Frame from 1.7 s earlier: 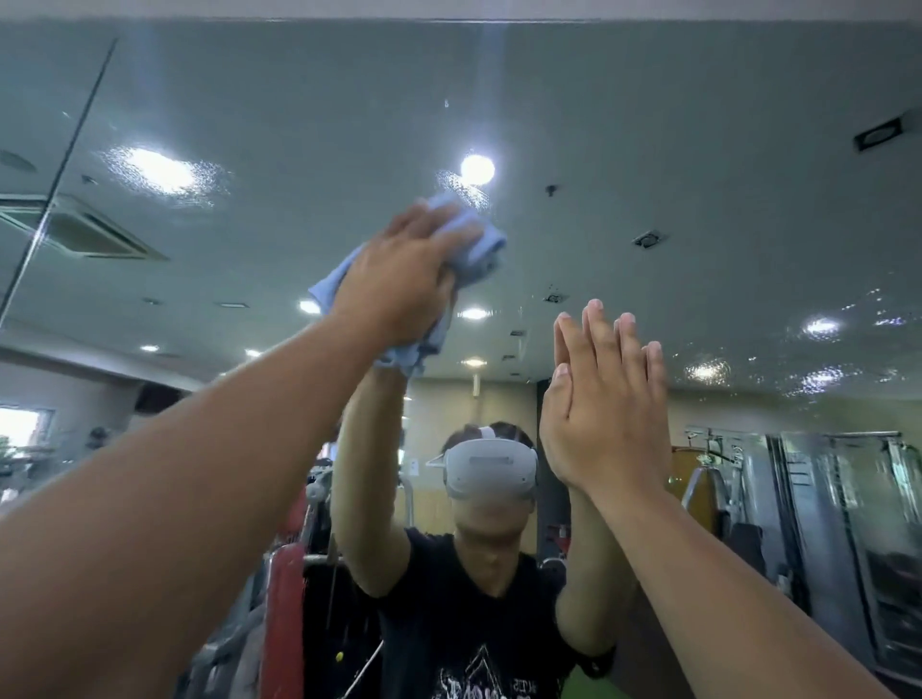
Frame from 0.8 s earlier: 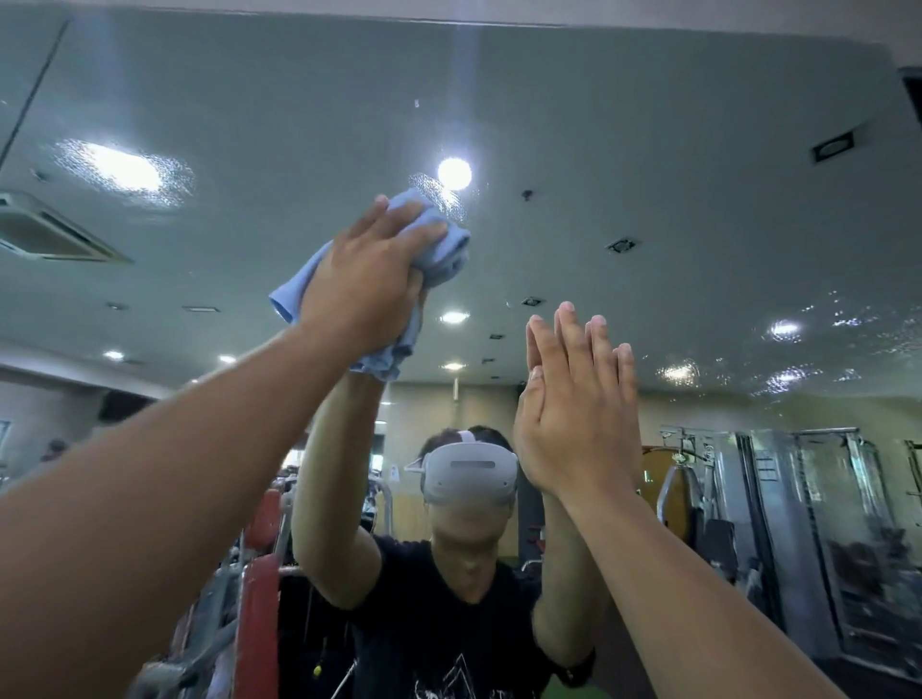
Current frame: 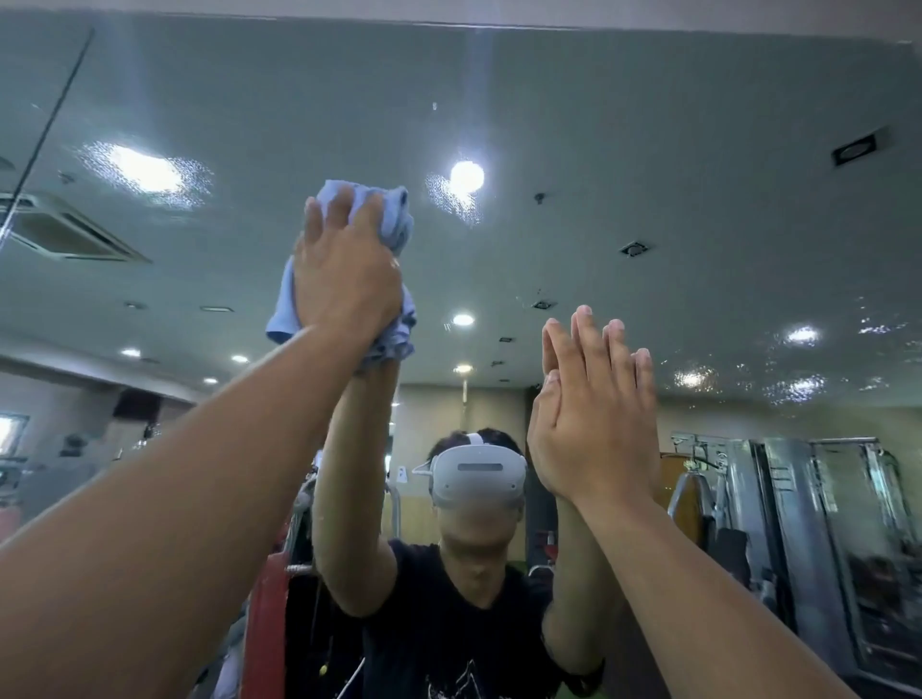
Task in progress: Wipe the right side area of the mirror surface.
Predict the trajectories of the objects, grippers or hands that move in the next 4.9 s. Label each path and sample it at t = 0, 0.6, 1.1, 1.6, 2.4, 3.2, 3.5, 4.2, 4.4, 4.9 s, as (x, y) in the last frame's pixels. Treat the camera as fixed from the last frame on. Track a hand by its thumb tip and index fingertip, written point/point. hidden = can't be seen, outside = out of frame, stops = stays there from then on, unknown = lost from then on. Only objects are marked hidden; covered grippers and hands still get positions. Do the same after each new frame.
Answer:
light blue cleaning cloth: (347, 271) (394, 260) (365, 314) (456, 295) (405, 391) (418, 379) (397, 285) (408, 408) (406, 410) (405, 402)
left hand: (370, 259)/(385, 225) (411, 248)/(413, 204) (389, 304)/(418, 256) (480, 282)/(508, 242) (435, 393)/(484, 361) (450, 390)/(490, 360) (425, 267)/(455, 245) (480, 425)/(490, 392) (502, 411)/(482, 404) (497, 402)/(489, 393)

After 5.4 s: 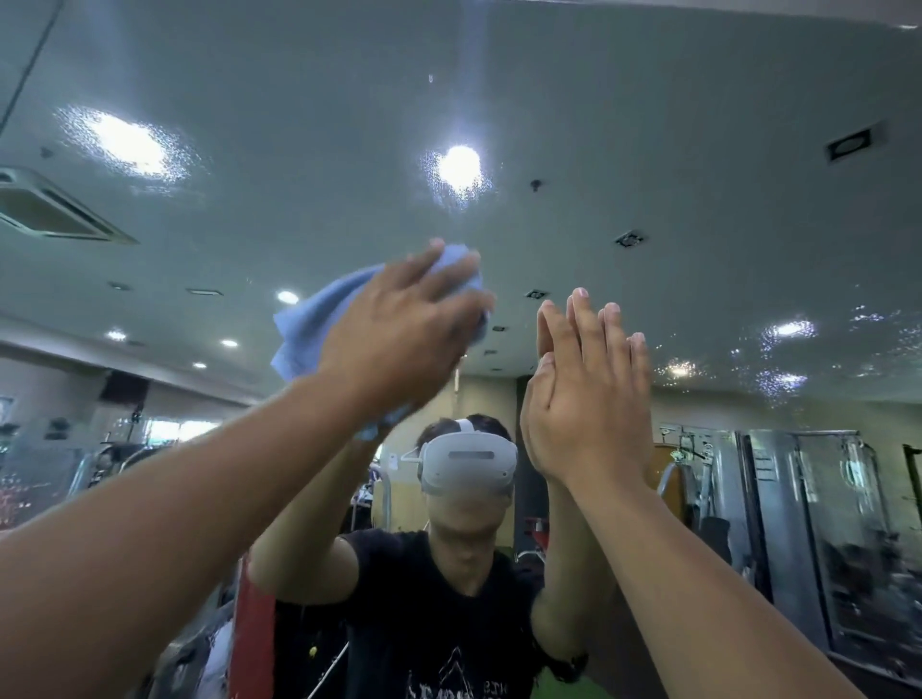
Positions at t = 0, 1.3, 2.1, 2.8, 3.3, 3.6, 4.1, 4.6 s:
light blue cleaning cloth: (379, 329) (382, 309) (377, 342) (507, 272) (529, 407) (510, 285) (535, 369) (556, 346)
left hand: (465, 320)/(476, 309) (458, 293)/(466, 281) (460, 313)/(460, 300) (604, 211)/(576, 227) (602, 434)/(622, 414) (594, 231)/(575, 241) (626, 381)/(626, 363) (651, 347)/(640, 338)
right hand: (553, 359)/(556, 302) (554, 358)/(558, 305) (633, 365)/(634, 310) (730, 372)/(724, 316) stops

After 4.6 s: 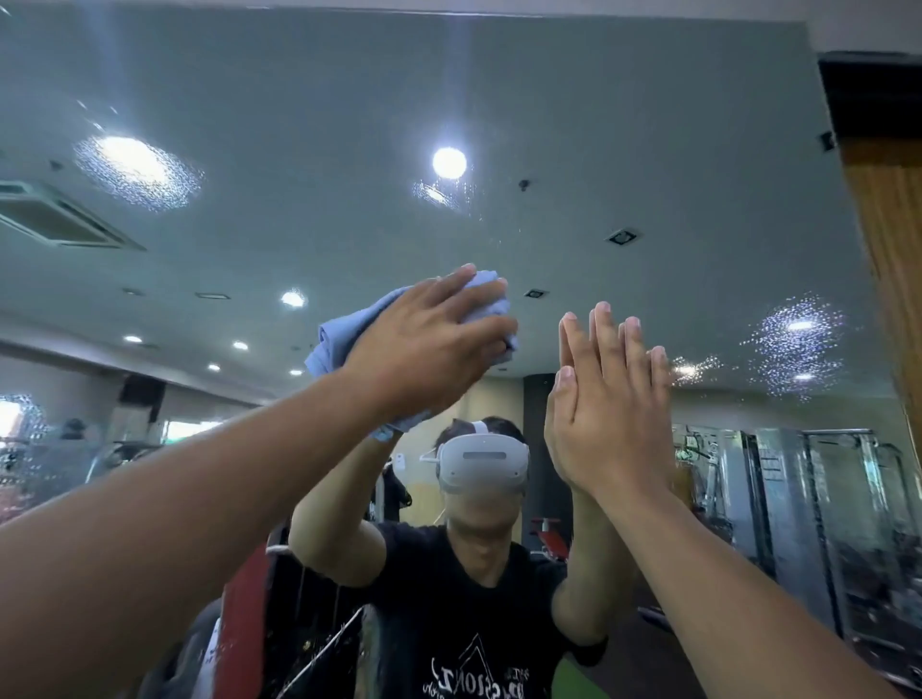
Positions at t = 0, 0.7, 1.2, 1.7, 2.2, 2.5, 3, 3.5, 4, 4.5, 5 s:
light blue cleaning cloth: (411, 343) (515, 249) (304, 271) (448, 305) (429, 295) (436, 316) (401, 322) (399, 319) (401, 322) (401, 329) (482, 260)
left hand: (497, 342)/(496, 334) (581, 215)/(573, 202) (336, 189)/(315, 189) (531, 294)/(522, 282) (522, 291)/(511, 280) (523, 307)/(515, 294) (489, 310)/(480, 289) (482, 289)/(472, 279) (476, 303)/(477, 285) (478, 317)/(480, 289) (552, 204)/(534, 200)
right hand: (573, 369)/(580, 315) (576, 370)/(579, 318) (572, 368)/(580, 315) (571, 368)/(579, 315) (572, 368)/(579, 315) (571, 368)/(578, 314) (572, 369)/(580, 314) (573, 369)/(581, 313) (574, 368)/(580, 313) (613, 362)/(613, 315) (731, 393)/(733, 339)

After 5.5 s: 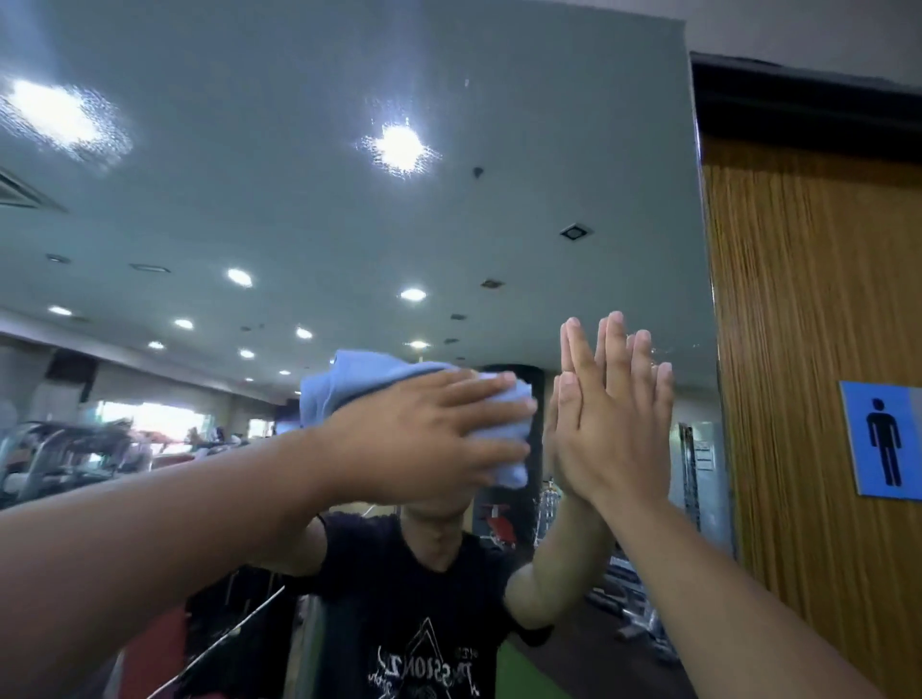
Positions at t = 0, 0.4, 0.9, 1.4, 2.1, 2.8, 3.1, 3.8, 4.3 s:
light blue cleaning cloth: (413, 415) (368, 285) (389, 326) (478, 272) (495, 270) (534, 313) (500, 339) (487, 308) (582, 237)
left hand: (501, 456)/(512, 428) (443, 261)/(442, 236) (474, 326)/(484, 305) (561, 261)/(554, 257) (593, 271)/(585, 268) (622, 344)/(626, 332) (573, 372)/(585, 355) (567, 315)/(571, 297) (676, 223)/(680, 209)
right hand: (575, 373)/(583, 316) (575, 375)/(582, 321) (576, 374)/(581, 322) (573, 375)/(581, 321) (573, 379)/(580, 326) (654, 404)/(658, 351) (655, 407)/(663, 353) (655, 406)/(660, 352) (689, 444)/(704, 386)

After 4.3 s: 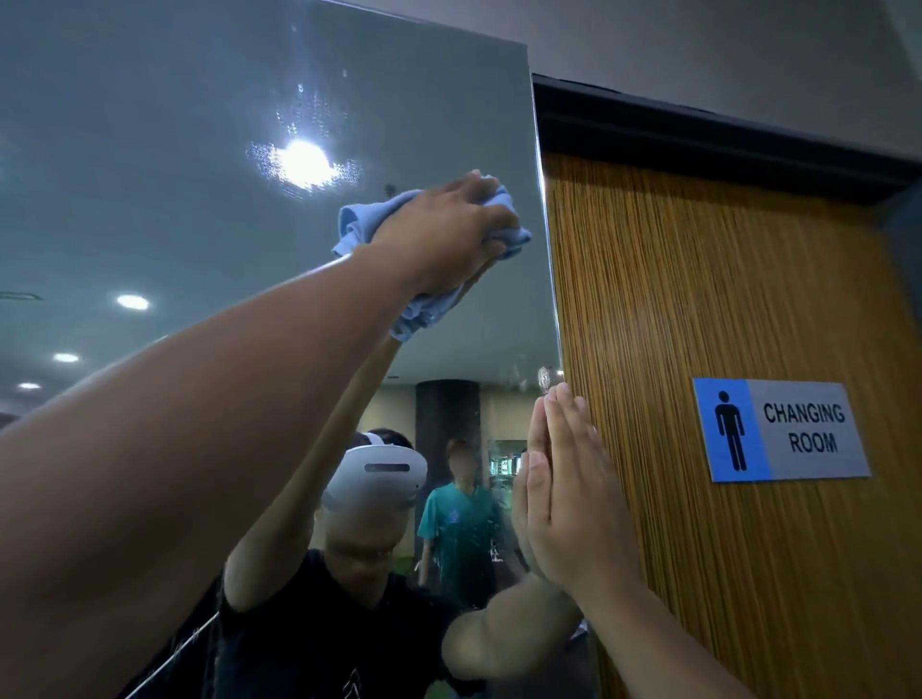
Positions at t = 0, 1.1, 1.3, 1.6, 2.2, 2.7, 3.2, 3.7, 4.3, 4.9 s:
light blue cleaning cloth: (428, 248) (460, 392) (450, 395) (420, 532) (435, 574) (472, 436) (476, 556) (431, 562) outside (453, 659)
left hand: (512, 233)/(520, 219) (523, 418)/(545, 398) (499, 411)/(520, 395) (452, 576)/(497, 562) (464, 618)/(516, 605) (503, 448)/(543, 441) (498, 595)/(554, 573) (456, 583)/(517, 563) outside outside/(526, 690)
right hand: (538, 454)/(551, 393) (557, 495)/(567, 438) (563, 503)/(568, 444) (569, 521)/(567, 454) (577, 547)/(570, 471) (594, 612)/(579, 537) (618, 679)/(599, 603) (590, 655)/(578, 581) (574, 627)/(562, 548) (587, 594)/(571, 521)

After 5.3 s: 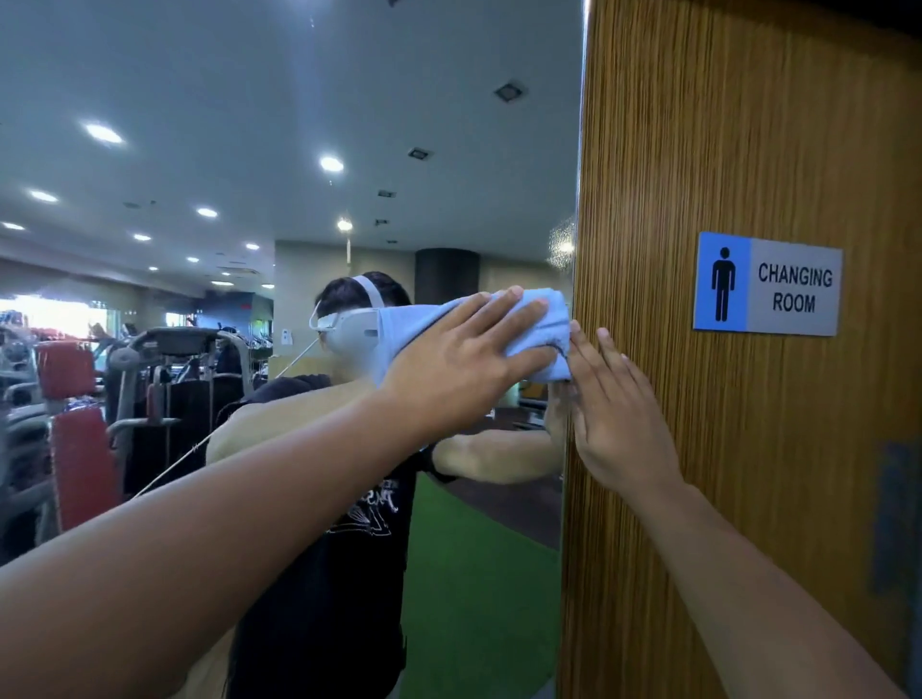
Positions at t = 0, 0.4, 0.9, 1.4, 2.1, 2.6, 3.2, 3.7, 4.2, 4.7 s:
light blue cleaning cloth: (470, 343) (446, 440) (356, 422) (278, 290) (253, 310) (109, 375) (144, 459) (51, 351) outside outside
left hand: (486, 369)/(524, 350) (464, 461)/(501, 459) (372, 435)/(424, 421) (308, 295)/(333, 248) (286, 303)/(296, 237) (145, 353)/(144, 283) (160, 470)/(214, 419) (90, 351)/(118, 278) outside outside
right hand: (573, 394)/(571, 332) (559, 389)/(564, 332) (515, 379)/(523, 323) (424, 373)/(439, 306) (425, 372)/(442, 308) (423, 369)/(441, 304) (395, 360)/(429, 310) (215, 365)/(238, 304) (122, 368)/(162, 294) (128, 371)/(155, 294)

